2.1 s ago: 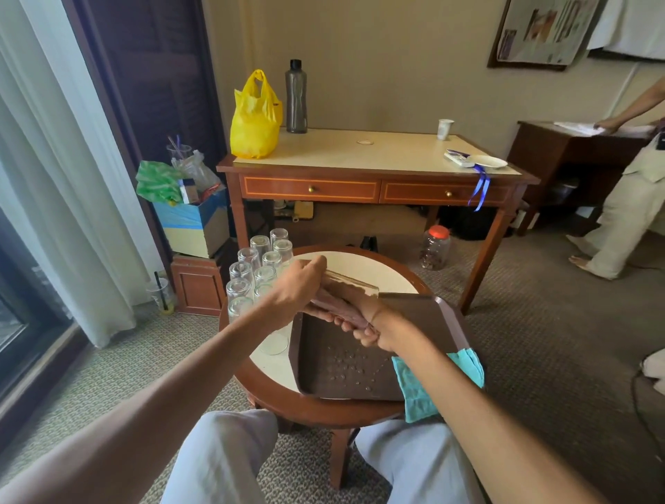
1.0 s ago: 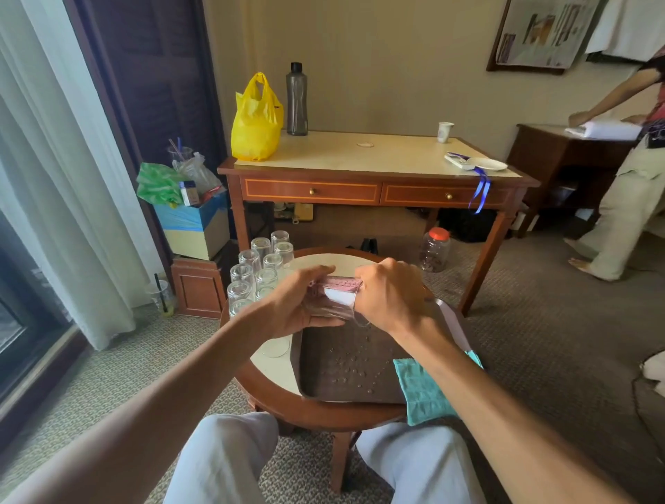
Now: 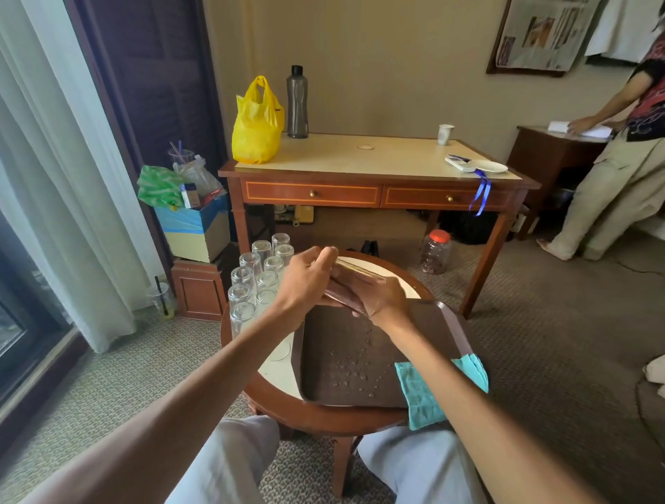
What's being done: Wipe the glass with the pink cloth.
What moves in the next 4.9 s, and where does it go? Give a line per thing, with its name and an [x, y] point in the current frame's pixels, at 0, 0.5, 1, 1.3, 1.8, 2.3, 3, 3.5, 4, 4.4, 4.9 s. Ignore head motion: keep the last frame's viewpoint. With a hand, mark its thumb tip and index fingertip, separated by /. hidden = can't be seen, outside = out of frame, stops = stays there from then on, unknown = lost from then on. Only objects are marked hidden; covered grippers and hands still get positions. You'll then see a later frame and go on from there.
clear drinking glass: [348, 286] [342, 292] [348, 284] [344, 282] [341, 281] [349, 284] [344, 293] [352, 294] [347, 303] [341, 288] [348, 266]
pink cloth: [345, 296] [347, 279] [350, 298] [349, 270] [345, 272] [349, 297] [347, 289] [350, 308] [345, 319] [346, 274] [350, 276]
left hand: [333, 246]/[340, 262] [341, 266]/[343, 275] [329, 255]/[339, 262] [336, 253]/[344, 262] [336, 250]/[340, 260] [331, 250]/[338, 262] [332, 257]/[340, 268] [338, 256]/[339, 265] [347, 269]/[341, 277] [337, 259]/[342, 267] [329, 235]/[337, 247]
right hand: [339, 268]/[348, 288] [361, 275]/[379, 283] [344, 282]/[347, 301] [362, 272]/[367, 274] [362, 271]/[367, 277] [342, 280]/[351, 297] [353, 284]/[359, 286] [341, 285]/[339, 310] [338, 292]/[334, 330] [348, 272]/[364, 271] [335, 251]/[340, 263]

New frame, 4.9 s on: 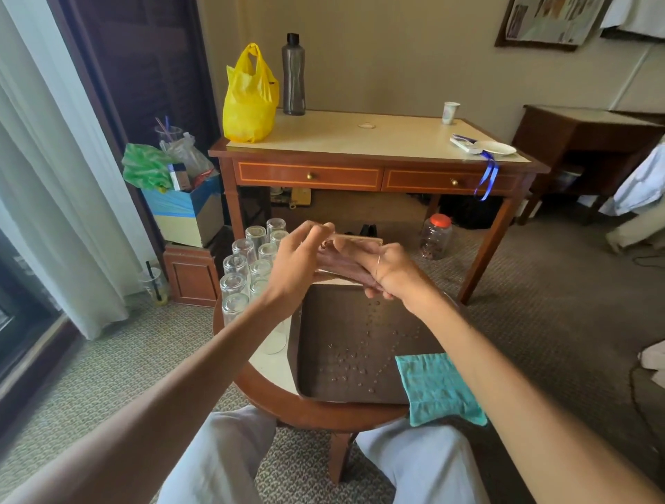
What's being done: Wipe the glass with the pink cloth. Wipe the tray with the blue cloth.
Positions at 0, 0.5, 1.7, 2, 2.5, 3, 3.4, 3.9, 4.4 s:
clear drinking glass: [349, 258] [347, 251] [316, 216] [306, 233] [297, 261] [291, 260] stops
pink cloth: [351, 270] [350, 266] [392, 252] [373, 254] [361, 265] [364, 265] [382, 268] [403, 277] [401, 274]
left hand: [329, 225]/[338, 238] [329, 213]/[333, 225] [329, 190]/[309, 186] [318, 224]/[307, 214] [308, 253]/[299, 236] [349, 237]/[342, 246] [382, 247]/[378, 258] [391, 272]/[384, 268] [424, 302]/[424, 300]
right hand: [336, 243]/[341, 255] [338, 233]/[338, 278] [384, 240]/[380, 236] [367, 242]/[362, 240] [364, 233]/[354, 244] [366, 237]/[360, 244] [398, 232]/[393, 246] [414, 274]/[423, 262] [445, 295]/[448, 291]

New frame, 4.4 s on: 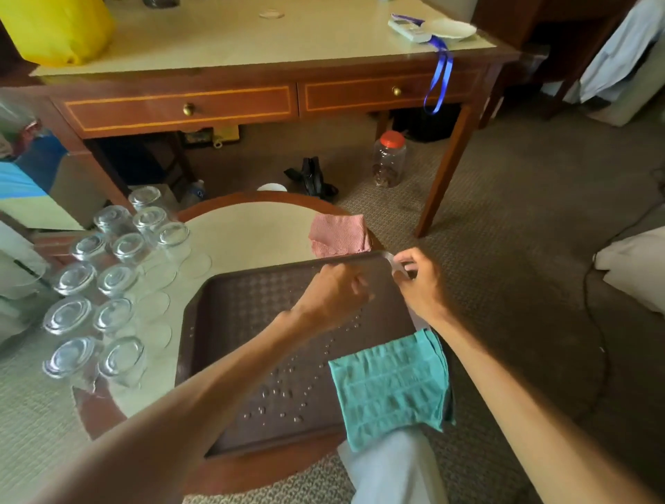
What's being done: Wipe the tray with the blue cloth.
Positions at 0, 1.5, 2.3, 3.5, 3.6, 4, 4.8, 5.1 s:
turquoise blue cloth: [393, 388] [331, 338] [279, 315] [353, 302] [358, 312] [293, 343] [322, 356] [370, 359]
brown plastic tray: [310, 348] [310, 358] [308, 353] [302, 355] [304, 359] stops
left hand: [362, 294]/[362, 290] [309, 312]/[293, 296] [306, 304]/[298, 284] [399, 302]/[388, 274] [403, 317]/[395, 287] [336, 350]/[336, 314] [371, 373]/[369, 333] [422, 379]/[414, 338]
right hand: [392, 272]/[395, 264] [387, 295]/[399, 285] [405, 302]/[423, 284] [422, 291]/[422, 280] [423, 290]/[422, 281] [421, 292]/[425, 281] [423, 294]/[426, 287] [421, 293]/[426, 287]

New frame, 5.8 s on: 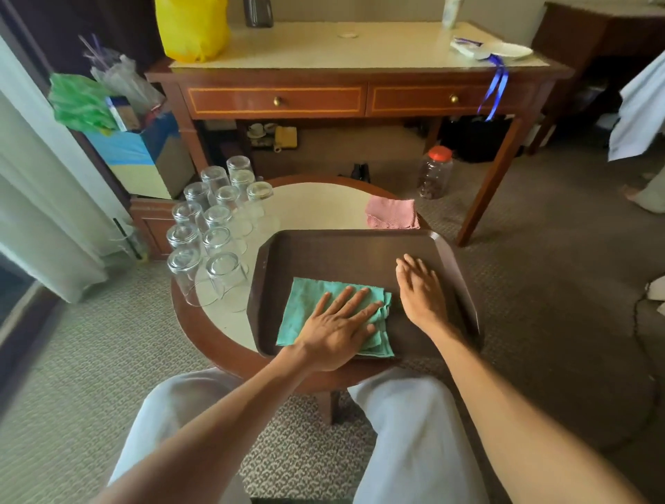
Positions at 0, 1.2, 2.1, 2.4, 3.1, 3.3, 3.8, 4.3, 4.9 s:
turquoise blue cloth: [336, 317] [310, 252] [279, 265] [282, 284] [313, 298] [300, 304] [338, 302] [327, 315] [403, 283]
left hand: [371, 325]/[379, 298] [332, 250]/[326, 234] [299, 265]/[294, 244] [309, 280]/[298, 259] [348, 301]/[346, 275] [333, 309]/[332, 279] [374, 306]/[373, 279] [365, 317]/[363, 288] [439, 287]/[431, 262]
right hand: [403, 275]/[402, 264] [390, 281]/[397, 261] [390, 280]/[398, 261] [388, 280]/[396, 260] [390, 281]/[397, 262] [388, 281]/[394, 263] [398, 271]/[397, 258] [450, 275]/[462, 255] [458, 272]/[464, 252]

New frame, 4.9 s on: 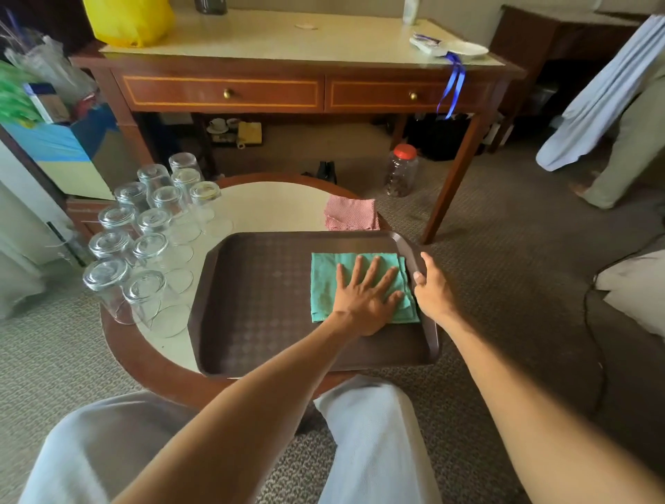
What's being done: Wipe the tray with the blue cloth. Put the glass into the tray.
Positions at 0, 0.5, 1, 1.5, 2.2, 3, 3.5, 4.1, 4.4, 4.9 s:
turquoise blue cloth: [363, 287] [354, 312] [353, 309] [346, 225] [355, 213] [336, 208] stops
clear drinking glass: [115, 290] [115, 290] [115, 290] [115, 290] [115, 290] [115, 290] [115, 290] [113, 291] [112, 289] [140, 285]
clear drinking glass: [155, 301] [155, 301] [155, 301] [155, 301] [155, 301] [155, 301] [155, 301] [150, 311] [137, 296] [260, 253]
left hand: [400, 290]/[392, 264] [333, 293]/[323, 264] [332, 288]/[324, 274] [314, 189]/[315, 202] [338, 200]/[332, 185] [237, 201]/[242, 205] [94, 297]/[102, 244] [106, 295]/[101, 248] [112, 297]/[101, 250] [145, 273]/[119, 239]
right hand: [419, 274]/[426, 253] [361, 288]/[371, 257] [361, 293]/[380, 285] [382, 201]/[388, 207] [364, 197]/[385, 191] [309, 199]/[313, 196] [118, 301]/[132, 243] [116, 322]/[123, 276] [104, 303]/[125, 254] [241, 253]/[254, 216]

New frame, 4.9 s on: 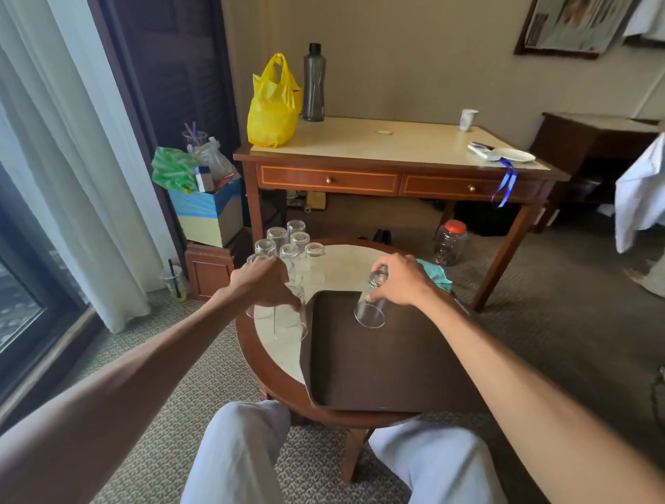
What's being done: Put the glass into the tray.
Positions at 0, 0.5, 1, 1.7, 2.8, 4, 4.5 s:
clear drinking glass: [290, 312] [334, 291] [336, 289] [337, 289] [337, 282] stops
clear drinking glass: [373, 299] [380, 297] [368, 291] [361, 290] [363, 284] stops
clear drinking glass: [256, 272] [256, 272] [256, 272] [256, 272] [260, 291] [337, 310] [338, 312]
clear drinking glass: [284, 293] [284, 293] [284, 293] [284, 293] [283, 298] [378, 313] [369, 312]
left hand: [303, 303]/[284, 279] [342, 289]/[330, 265] [342, 286]/[336, 261] [344, 286]/[338, 262] [269, 289]/[250, 270] [348, 305]/[332, 287] [347, 310]/[332, 288]
right hand: [367, 297]/[374, 273] [376, 301]/[380, 277] [364, 294]/[366, 272] [353, 291]/[361, 265] [273, 300]/[285, 270] [368, 318]/[381, 295] [357, 317]/[371, 294]

